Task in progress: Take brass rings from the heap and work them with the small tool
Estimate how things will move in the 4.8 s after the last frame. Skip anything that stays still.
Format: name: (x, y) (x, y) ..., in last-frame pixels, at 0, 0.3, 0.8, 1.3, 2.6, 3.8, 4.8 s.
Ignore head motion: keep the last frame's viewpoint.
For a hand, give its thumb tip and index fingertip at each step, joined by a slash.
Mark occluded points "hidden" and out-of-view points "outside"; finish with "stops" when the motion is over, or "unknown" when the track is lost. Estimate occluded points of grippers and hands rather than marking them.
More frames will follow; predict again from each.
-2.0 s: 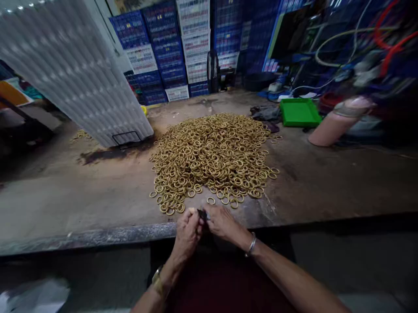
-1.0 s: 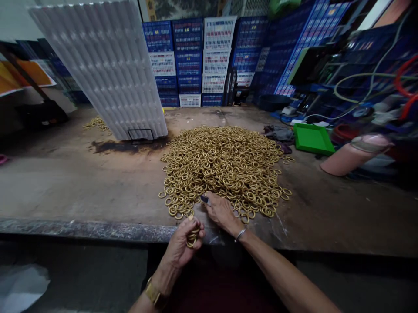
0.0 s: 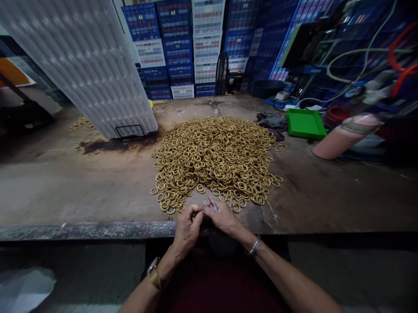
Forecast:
small blade tool: (213, 204) (214, 202) (207, 214) (205, 193) (215, 197) (211, 203) (207, 212)
bunch of brass rings: (193, 217) (193, 217) (194, 217) (192, 235) (189, 212) hidden (190, 217)
left hand: (205, 212)/(204, 216) (205, 211)/(204, 220) (203, 209)/(203, 218) (198, 217)/(198, 225) (199, 204)/(203, 204) (201, 208)/(202, 216) (200, 207)/(199, 217)
right hand: (203, 208)/(208, 213) (205, 204)/(205, 211) (209, 217)/(205, 219) (207, 197)/(205, 194) (206, 204)/(207, 204) (201, 205)/(203, 210) (207, 214)/(205, 217)

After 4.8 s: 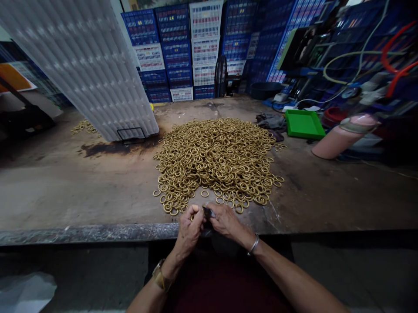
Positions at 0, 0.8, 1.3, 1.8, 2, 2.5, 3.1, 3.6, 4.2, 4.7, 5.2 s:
small blade tool: (210, 213) (204, 192) (212, 194) (214, 199) (213, 202) (216, 204) (212, 207) (220, 199) (217, 210) (216, 210) (212, 215)
bunch of brass rings: (194, 218) (189, 227) (187, 215) (192, 217) (192, 216) (192, 218) (195, 239) hidden hidden hidden hidden
brass ring: (204, 193) (202, 199) (201, 203) (203, 209) (202, 210) (205, 209) (211, 232) hidden hidden hidden hidden
left hand: (203, 208)/(203, 218) (192, 211)/(195, 208) (196, 210)/(196, 207) (200, 211)/(205, 212) (203, 210)/(204, 216) (203, 211)/(204, 217) (209, 231)/(208, 243) (212, 248)/(210, 255) (207, 219)/(206, 213) (208, 215)/(208, 221) (203, 212)/(205, 218)
right hand: (210, 215)/(208, 218) (204, 196)/(205, 192) (205, 200)/(205, 201) (204, 204)/(207, 207) (204, 206)/(207, 210) (208, 204)/(209, 209) (216, 211)/(213, 210) (221, 203)/(222, 200) (215, 212)/(213, 210) (208, 211)/(211, 217) (210, 218)/(209, 223)

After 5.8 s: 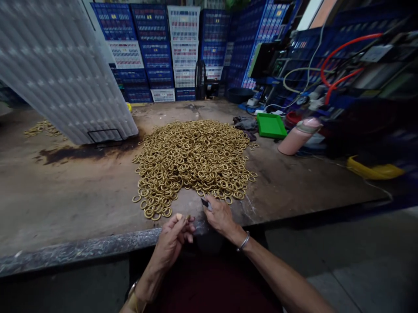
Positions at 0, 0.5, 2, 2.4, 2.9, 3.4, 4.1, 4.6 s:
small blade tool: (206, 204) (207, 200) (204, 205) (195, 214) (194, 214) (204, 197) (202, 200) (199, 201)
brass ring: (188, 218) (185, 228) hidden hidden hidden hidden hidden hidden
left hand: (187, 219)/(187, 223) (185, 215)/(186, 222) (190, 210)/(190, 215) (188, 209)/(188, 216) (190, 215)/(188, 223) (183, 210)/(184, 211) (192, 203)/(192, 206) (189, 215)/(190, 216)
right hand: (206, 206)/(204, 203) (208, 205)/(208, 199) (196, 206)/(196, 211) (196, 217)/(193, 220) (198, 217)/(193, 219) (206, 199)/(205, 196) (194, 200)/(197, 203) (190, 204)/(190, 204)

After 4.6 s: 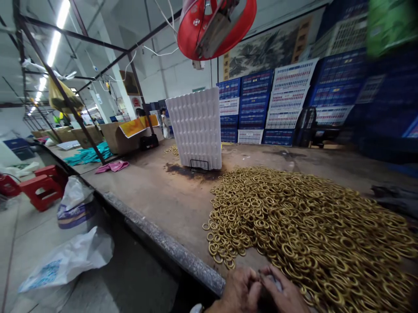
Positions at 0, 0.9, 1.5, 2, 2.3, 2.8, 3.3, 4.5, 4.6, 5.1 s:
small blade tool: (275, 282) (277, 275) (265, 282) (260, 280) (323, 307) (295, 294) (292, 290) (284, 298) (277, 295) (276, 297)
left hand: (257, 288)/(257, 290) (259, 269)/(257, 279) (260, 269)/(257, 280) (259, 273)/(253, 285) (254, 266)/(252, 277) (250, 264)/(250, 275) (278, 288)/(274, 286) (269, 278)/(263, 288) (269, 279)/(264, 289) (272, 285)/(264, 294)
right hand: (261, 274)/(260, 275) (260, 266)/(261, 275) (268, 290)/(259, 287) (268, 288)/(259, 280) (313, 300)/(309, 302) (292, 299)/(292, 292) (282, 286)/(282, 288) (275, 292)/(274, 299) (274, 298)/(271, 302) (277, 304)/(268, 301)

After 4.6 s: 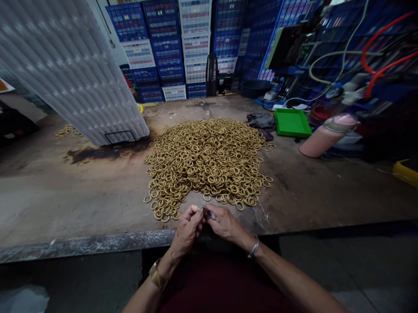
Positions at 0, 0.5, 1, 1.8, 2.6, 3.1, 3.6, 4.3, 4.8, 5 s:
small blade tool: (210, 214) (210, 215) (237, 206) (225, 205) (220, 210) (210, 224) (208, 220) (223, 201) (215, 215) (213, 217)
bunch of brass rings: hidden hidden (192, 223) (200, 223) (198, 230) (198, 235) (196, 240) (195, 237) stops
brass ring: hidden hidden hidden (216, 216) (210, 218) (203, 221) (201, 225) hidden hidden hidden
left hand: (201, 210)/(201, 218) (204, 214)/(201, 222) (197, 207)/(196, 213) (213, 220)/(212, 216) (209, 218)/(208, 224) (201, 219)/(200, 224) (200, 224)/(198, 231) (200, 226)/(198, 223) (201, 218)/(197, 222) (201, 218)/(201, 219)
right hand: (208, 217)/(207, 221) (210, 219)/(206, 221) (233, 206)/(231, 205) (216, 209)/(216, 209) (210, 211)/(212, 218) (208, 226)/(205, 229) (213, 224)/(207, 221) (222, 202)/(224, 197) (210, 216)/(209, 216) (208, 218)/(208, 219)

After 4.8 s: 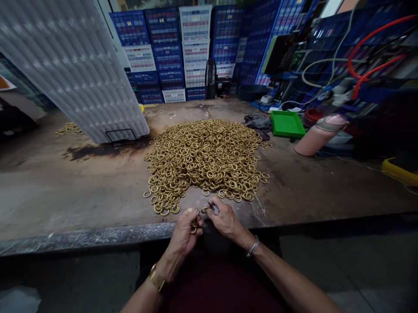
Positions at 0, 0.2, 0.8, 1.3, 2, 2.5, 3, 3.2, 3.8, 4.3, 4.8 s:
small blade tool: (214, 208) (211, 209) (213, 209) (215, 209) (207, 217) (232, 185) (233, 188) (223, 195) (215, 201) (214, 201) (208, 213)
bunch of brass rings: (194, 226) (194, 225) (199, 224) (199, 223) (199, 225) (194, 256) hidden hidden hidden hidden hidden
left hand: (200, 209)/(196, 214) (200, 209)/(200, 211) (203, 211)/(203, 216) (201, 212)/(202, 219) (201, 213)/(200, 223) (201, 247)/(195, 259) (211, 250)/(214, 250) (213, 237)/(217, 237) (203, 205)/(204, 211) (203, 207)/(203, 216) (204, 209)/(203, 216)
right hand: (209, 209)/(208, 209) (207, 210)/(207, 211) (204, 210)/(207, 213) (208, 209)/(208, 213) (210, 220)/(205, 217) (231, 188)/(230, 182) (233, 190)/(229, 186) (222, 196)/(218, 192) (204, 203)/(205, 208) (204, 203)/(205, 208) (208, 215)/(206, 220)

